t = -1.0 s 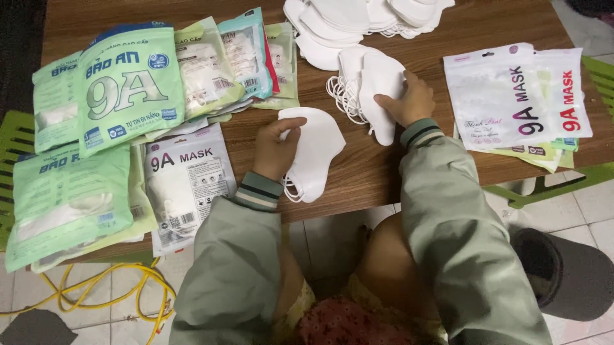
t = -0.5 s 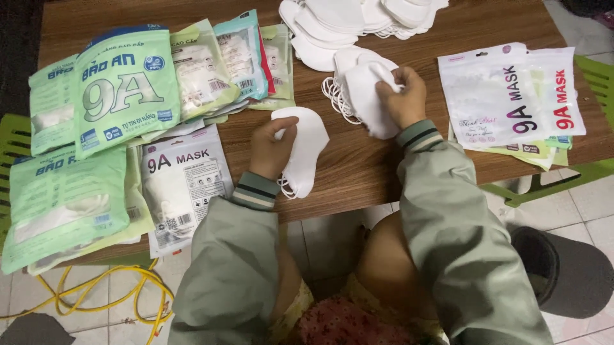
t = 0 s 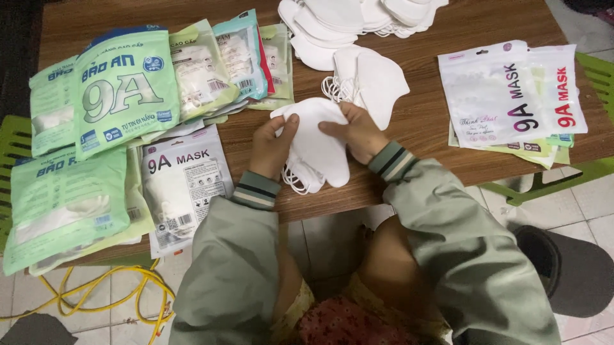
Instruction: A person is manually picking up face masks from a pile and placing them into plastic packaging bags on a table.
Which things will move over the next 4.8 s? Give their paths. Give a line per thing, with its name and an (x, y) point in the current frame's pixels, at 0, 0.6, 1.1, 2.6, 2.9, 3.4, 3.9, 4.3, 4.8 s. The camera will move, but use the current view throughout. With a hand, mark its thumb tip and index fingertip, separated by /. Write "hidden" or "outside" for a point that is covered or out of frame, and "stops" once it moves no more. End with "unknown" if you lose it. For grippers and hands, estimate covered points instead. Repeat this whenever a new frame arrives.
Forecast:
stack of white face masks: (301, 158) (305, 142) (303, 141) (300, 143) (301, 144) (310, 155) (315, 154) (307, 148) (307, 148)
white folded face mask: hidden (382, 80) (356, 119) (352, 113) (348, 113) (321, 146) (318, 152) hidden hidden
small bunch of white face masks: (379, 86) (379, 83) (353, 126) (358, 136) stops
left hand: (298, 115)/(299, 115) (283, 113)/(289, 114) (280, 114)/(286, 114) (272, 118)/(278, 117) (275, 118)/(283, 117) (288, 118)/(298, 121) (300, 117)/(309, 124) (284, 117)/(291, 120) (283, 118)/(291, 119)
right hand: (313, 124)/(323, 116) (368, 116)/(372, 91) (343, 135)/(347, 131) (362, 94)/(368, 88) (354, 98)/(358, 93) (325, 123)/(329, 119) (317, 129)/(321, 125) (361, 108)/(366, 95) (364, 121)/(380, 97)

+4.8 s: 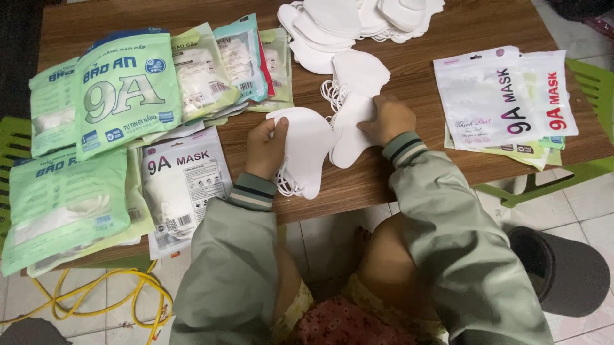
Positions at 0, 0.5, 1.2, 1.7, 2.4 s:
stack of white face masks: (304, 149) (305, 149) (304, 148) (297, 149) (314, 158)
white folded face mask: (354, 128) (353, 128) (352, 127) (346, 112) (317, 156)
left hand: (281, 121)/(288, 121) (281, 119)/(290, 121) (281, 119)/(289, 120) (276, 119)/(283, 120) (294, 123)/(303, 129)
right hand: (361, 124)/(376, 100) (364, 123)/(374, 108) (367, 118)/(375, 100) (369, 83)/(369, 79) (317, 129)/(318, 128)

